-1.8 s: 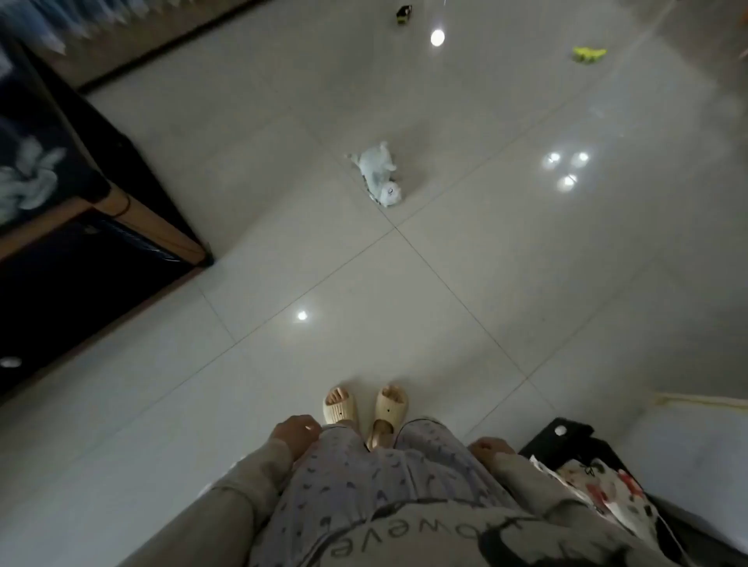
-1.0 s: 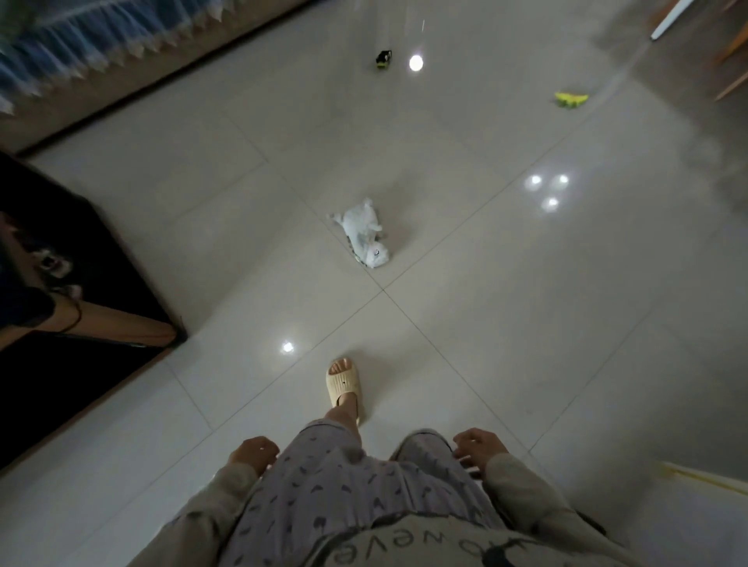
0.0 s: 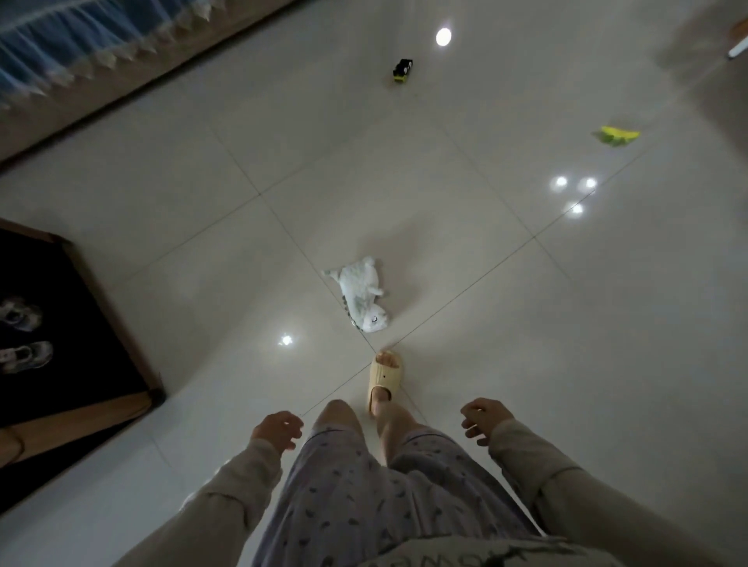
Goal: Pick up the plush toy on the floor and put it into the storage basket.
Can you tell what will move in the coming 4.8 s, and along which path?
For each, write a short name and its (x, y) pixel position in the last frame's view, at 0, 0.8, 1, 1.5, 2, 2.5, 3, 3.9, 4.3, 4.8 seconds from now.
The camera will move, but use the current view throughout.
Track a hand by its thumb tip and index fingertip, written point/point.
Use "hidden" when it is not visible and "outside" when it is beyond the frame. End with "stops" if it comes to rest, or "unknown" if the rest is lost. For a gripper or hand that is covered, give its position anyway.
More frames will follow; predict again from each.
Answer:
pale green plush dinosaur: (360, 291) (360, 291) (360, 291) (358, 293) (364, 319) (385, 337) (407, 324) (584, 123) (599, 34) outside
left hand: (288, 432)/(297, 437) (325, 318)/(329, 321) (336, 293)/(336, 295) (349, 268)/(341, 274) (322, 307)/(329, 307) (308, 318)/(319, 312) (327, 307)/(341, 304) (514, 99)/(521, 105) (533, 12)/(538, 23) outside
right hand: (465, 413)/(464, 420) (403, 325)/(400, 326) (388, 317)/(387, 322) (384, 317)/(378, 327) (422, 317)/(420, 320) (490, 339)/(486, 334) (515, 342)/(514, 328) (681, 147)/(671, 141) (690, 58)/(685, 51) outside

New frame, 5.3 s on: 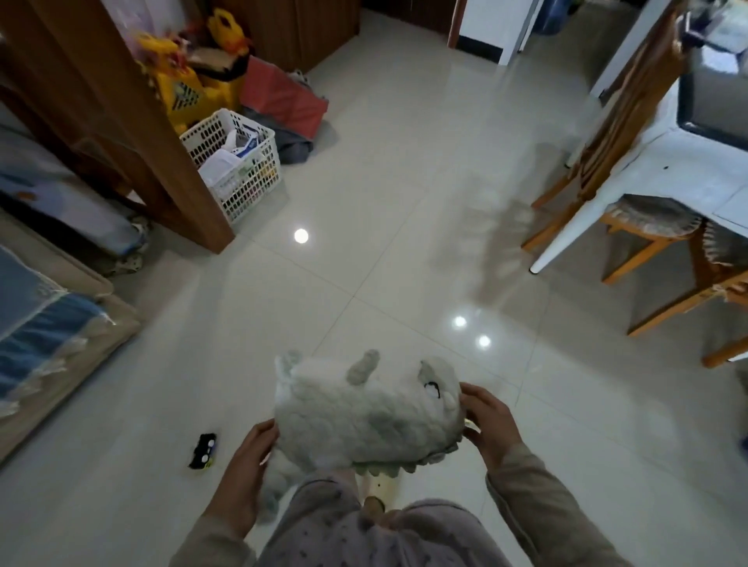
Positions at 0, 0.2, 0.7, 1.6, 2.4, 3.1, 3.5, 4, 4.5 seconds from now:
pale green plush dinosaur: (360, 417) (349, 349) (350, 202) (315, 91) (233, 43) (211, 64) (206, 119) (216, 163) (207, 169)
left hand: (278, 430)/(294, 427) (278, 377)/(294, 370) (292, 211)/(299, 212) (294, 124)/(290, 116) (203, 64)/(208, 60) (190, 80)/(186, 83) (185, 135)/(186, 143) (202, 179)/(199, 183) (217, 125)/(223, 124)
right hand: (457, 399)/(447, 389) (439, 324)/(428, 317) (418, 190)/(413, 184) (353, 67)/(345, 64) (270, 27)/(265, 26) (235, 45)/(231, 44) (225, 100)/(220, 98) (234, 145)/(234, 149) (259, 92)/(258, 96)

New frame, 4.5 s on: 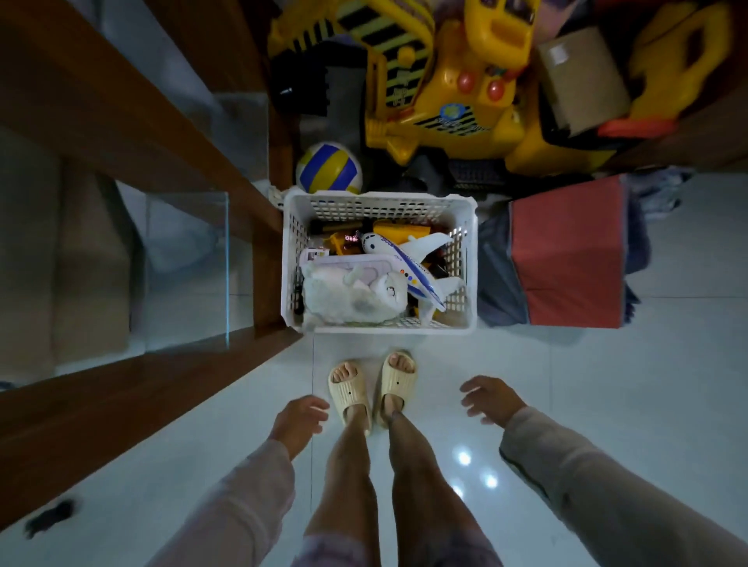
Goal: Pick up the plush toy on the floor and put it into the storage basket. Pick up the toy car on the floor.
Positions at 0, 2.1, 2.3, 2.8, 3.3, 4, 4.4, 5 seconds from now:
left hand: (316, 411)/(330, 413) outside outside outside outside outside outside outside
right hand: (473, 398)/(461, 397) (299, 533)/(305, 551) outside outside outside outside outside (53, 534)/(37, 514)

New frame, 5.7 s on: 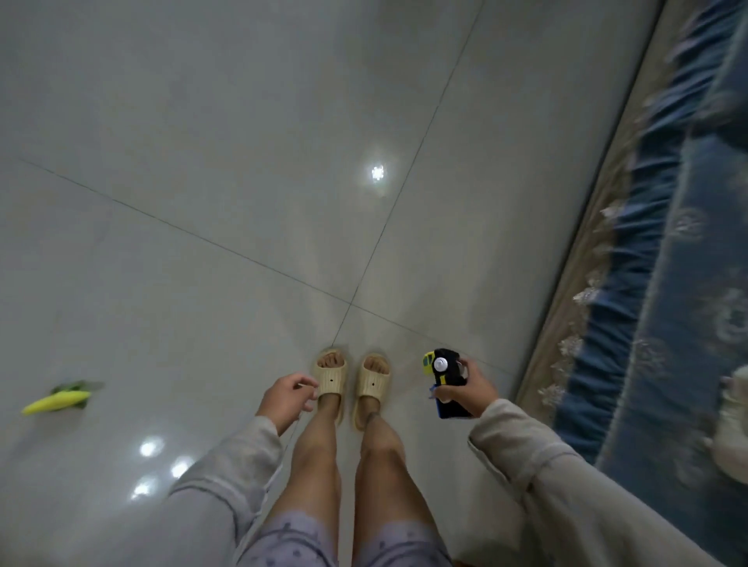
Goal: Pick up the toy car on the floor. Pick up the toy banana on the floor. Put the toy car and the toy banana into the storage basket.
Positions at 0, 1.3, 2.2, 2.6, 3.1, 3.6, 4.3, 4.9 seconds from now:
black and yellow toy car: (446, 381) (202, 376) outside outside (25, 334) (75, 334) outside outside
yellow toy banana: (57, 401) (57, 401) (57, 401) (57, 401) (55, 402) (88, 391) outside (34, 546)
left hand: (309, 392)/(321, 389) outside outside outside (13, 406)/(23, 409) (42, 396)/(39, 406) outside outside
right hand: (434, 396)/(448, 367) (187, 399)/(210, 368) outside outside (23, 341)/(24, 332) (72, 342)/(76, 331) outside outside

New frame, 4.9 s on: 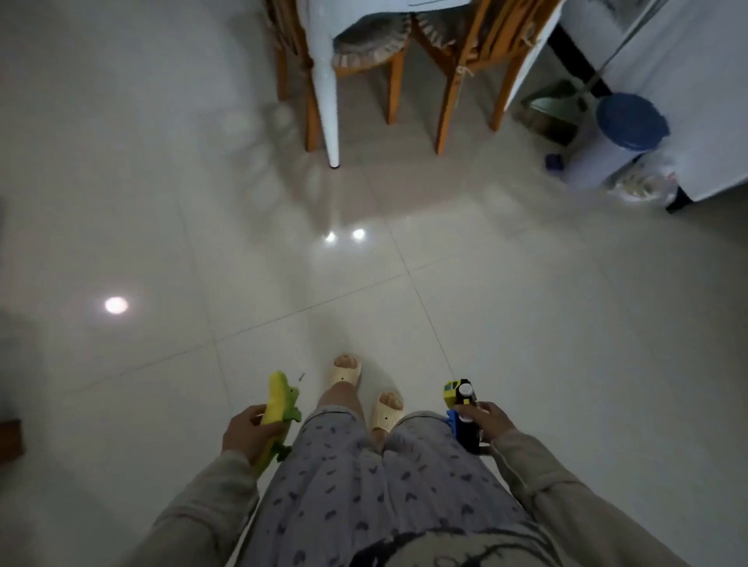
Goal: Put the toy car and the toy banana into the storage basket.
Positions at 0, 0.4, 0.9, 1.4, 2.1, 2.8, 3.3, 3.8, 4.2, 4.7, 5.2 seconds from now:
black and yellow toy car: (463, 414) (351, 347) (267, 269) (142, 180) outside outside outside outside outside stops
yellow toy banana: (276, 419) (201, 517) (119, 423) (71, 354) outside outside outside outside outside outside outside
left hand: (285, 433)/(272, 415) (198, 517)/(191, 517) (88, 416)/(90, 416) (32, 322)/(44, 332) outside outside outside outside outside outside outside
right hand: (455, 411)/(461, 417) (336, 350)/(350, 341) (249, 269)/(266, 275) (125, 180)/(144, 185) outside outside outside outside outside outside outside

